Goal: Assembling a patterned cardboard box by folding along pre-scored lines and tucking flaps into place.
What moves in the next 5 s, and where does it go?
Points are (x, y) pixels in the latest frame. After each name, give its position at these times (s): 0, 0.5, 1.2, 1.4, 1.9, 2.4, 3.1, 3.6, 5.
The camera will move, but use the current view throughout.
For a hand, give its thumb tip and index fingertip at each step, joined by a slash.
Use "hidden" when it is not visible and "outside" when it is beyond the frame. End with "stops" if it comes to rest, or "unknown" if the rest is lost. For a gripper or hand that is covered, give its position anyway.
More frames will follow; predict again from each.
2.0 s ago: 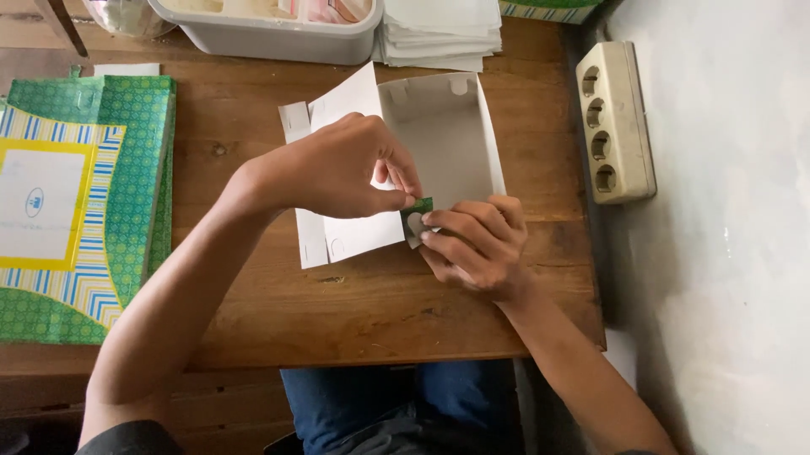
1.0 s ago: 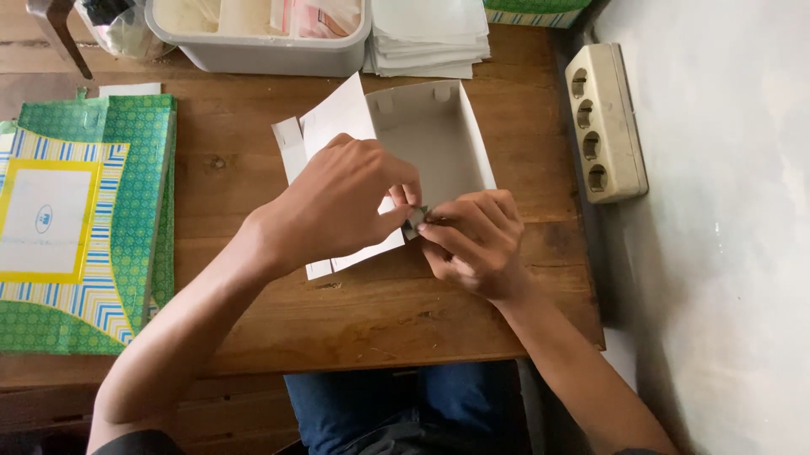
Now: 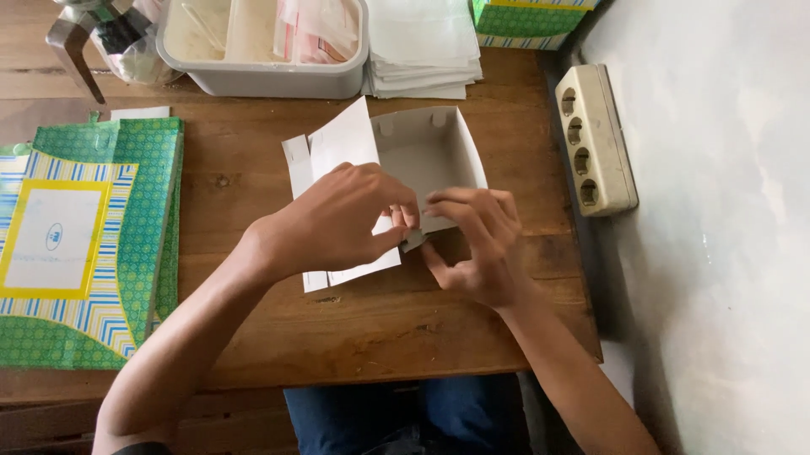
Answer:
green patterned cardboard box with hinged lid: (400, 187) (396, 185) (393, 196) (394, 196) (395, 197) (393, 198) (406, 205) (429, 221) (382, 169)
left hand: (411, 239)/(412, 229) (410, 257)/(397, 237) (398, 263)/(392, 258) (400, 264)/(393, 259) (396, 267)/(380, 266) (399, 266)/(383, 264) (392, 270)/(386, 265) (374, 261)/(389, 257) (290, 125)/(226, 51)
right hand: (423, 235)/(426, 216) (416, 248)/(422, 239) (417, 259)/(426, 258) (420, 262)/(429, 260) (417, 260)/(419, 262) (418, 262)/(416, 253) (434, 252)/(436, 238) (511, 173)/(498, 182) (472, 134)/(475, 133)

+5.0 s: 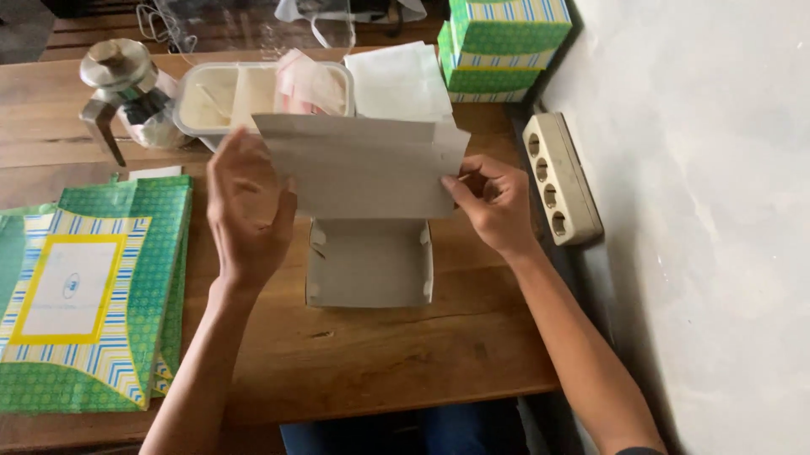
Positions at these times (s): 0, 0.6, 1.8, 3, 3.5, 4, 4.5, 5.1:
green patterned cardboard box with hinged lid: (368, 215) (376, 222) (352, 228) (350, 237) (358, 225) stops
left hand: (288, 182)/(237, 128) (459, 221)/(454, 174) (410, 225)/(410, 205) (418, 224)/(413, 220) (413, 228)/(411, 224) (411, 230)/(408, 219) (411, 228)/(409, 218) (420, 228)/(417, 219)
right hand: (446, 182)/(448, 181) (458, 184)/(453, 182) (443, 204)/(430, 204) (438, 211)/(446, 210) (436, 224)/(440, 224) (429, 224)/(429, 217) (430, 223)/(433, 218) (430, 209)/(437, 214)

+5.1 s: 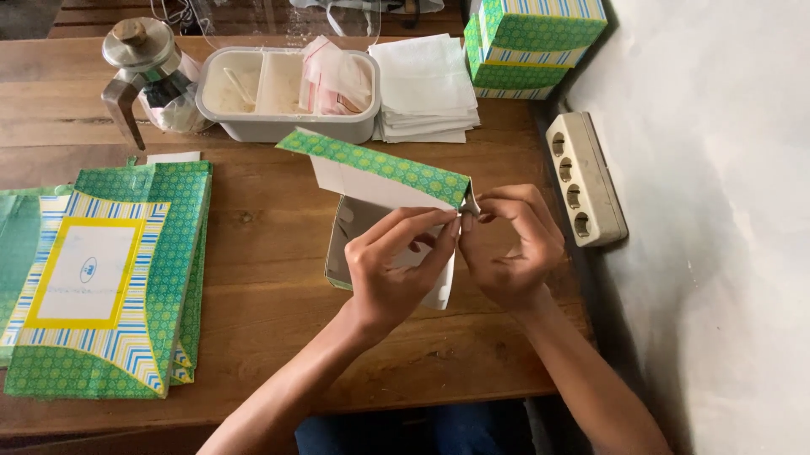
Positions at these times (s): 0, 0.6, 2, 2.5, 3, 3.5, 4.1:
green patterned cardboard box with hinged lid: (390, 215) (392, 215) (386, 219) (384, 219) (381, 217) (391, 213) (445, 208)
left hand: (456, 224)/(455, 215) (454, 226)/(453, 218) (453, 231)/(456, 218) (456, 231)/(453, 220) (449, 231)/(427, 233) (433, 227)/(400, 220) (379, 177)/(363, 144)
right hand: (466, 205)/(473, 210) (474, 216)/(470, 222) (467, 222)/(464, 215) (476, 221)/(467, 220) (448, 232)/(477, 219) (461, 219)/(495, 193) (524, 176)/(538, 151)

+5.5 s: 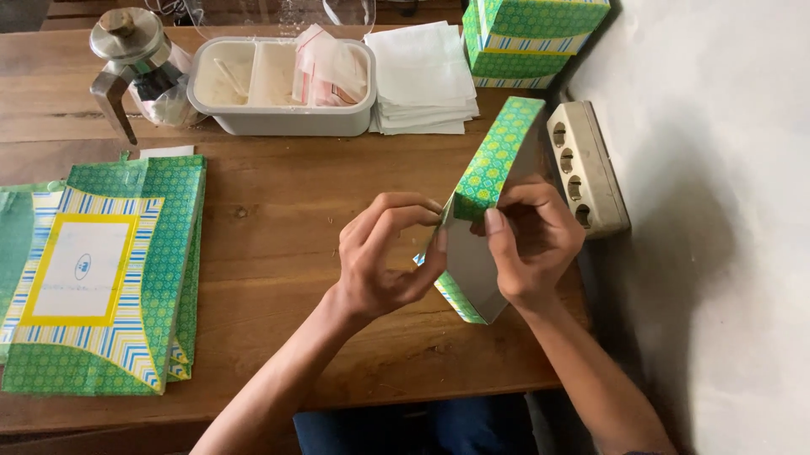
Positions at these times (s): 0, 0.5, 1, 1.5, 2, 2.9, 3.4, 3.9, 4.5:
green patterned cardboard box with hinged lid: (487, 217) (484, 215) (483, 216) (481, 211) (473, 211) stops
left hand: (441, 225)/(439, 215) (439, 214)/(433, 210) (442, 219)/(435, 215) (439, 219)/(432, 213) (438, 217)/(433, 210) stops
right hand: (489, 206)/(490, 205) (490, 195)/(497, 198) (463, 211)/(470, 212) (457, 207)/(465, 209) (456, 204)/(464, 207) (453, 207)/(459, 205) stops

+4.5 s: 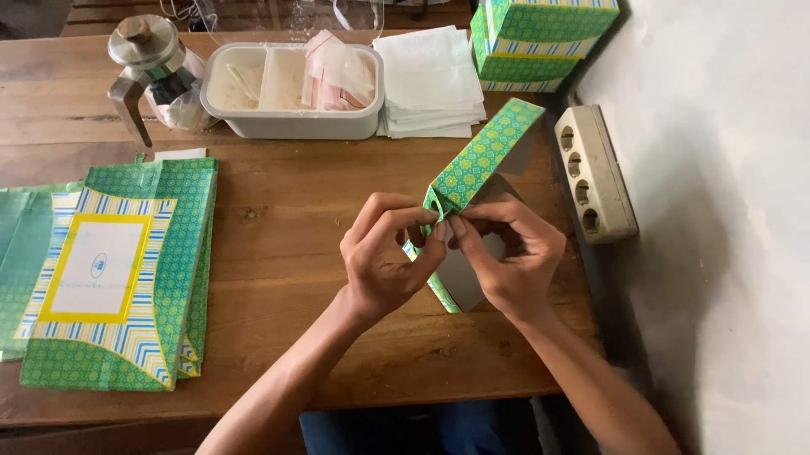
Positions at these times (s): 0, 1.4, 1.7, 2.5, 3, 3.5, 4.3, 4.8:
green patterned cardboard box with hinged lid: (475, 211) (483, 207) (481, 207) (427, 215) (426, 236) (431, 257) (449, 263) (457, 265)
left hand: (437, 218)/(432, 219) (437, 218)/(440, 221) (440, 216)/(441, 218) (348, 159)/(344, 160) (402, 183)/(370, 138) (419, 305)/(382, 194) (425, 355)/(318, 279) (492, 347)/(362, 281)
right hand: (454, 216)/(460, 215) (455, 217)/(458, 209) (461, 221)/(451, 211) (502, 178)/(545, 110) (489, 166)/(487, 172) (481, 192)/(492, 217) (514, 274)/(531, 229) (528, 289)/(548, 236)

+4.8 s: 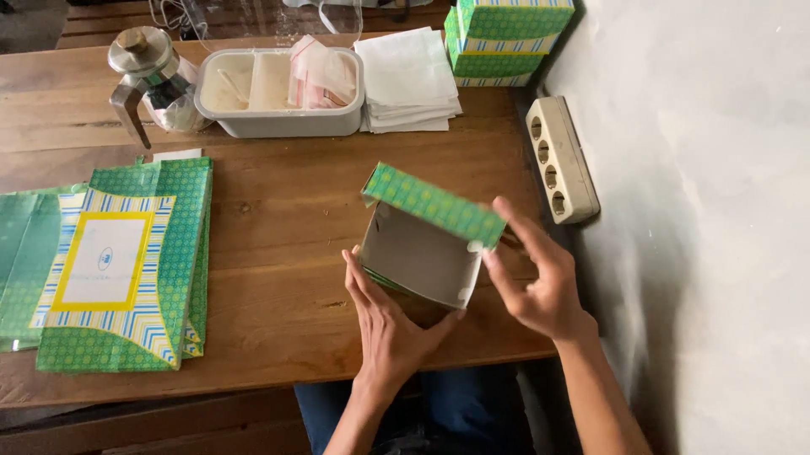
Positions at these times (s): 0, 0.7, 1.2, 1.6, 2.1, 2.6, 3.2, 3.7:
green patterned cardboard box with hinged lid: (428, 238) (429, 235) (420, 251) (423, 248) (432, 233) (437, 231) (437, 208) (443, 190)
left hand: (464, 313)/(344, 256) (453, 313)/(361, 249) (458, 323)/(381, 242) (451, 319)/(377, 233) (442, 304)/(374, 237) (419, 232)/(428, 189) (423, 222)/(432, 182) (433, 230)/(414, 156)
right hand: (489, 254)/(501, 205) (491, 262)/(498, 216) (471, 292)/(458, 259) (472, 300)/(453, 271) (511, 263)/(471, 257) (431, 243)/(436, 199) (436, 220)/(436, 181) (470, 186)/(471, 160)

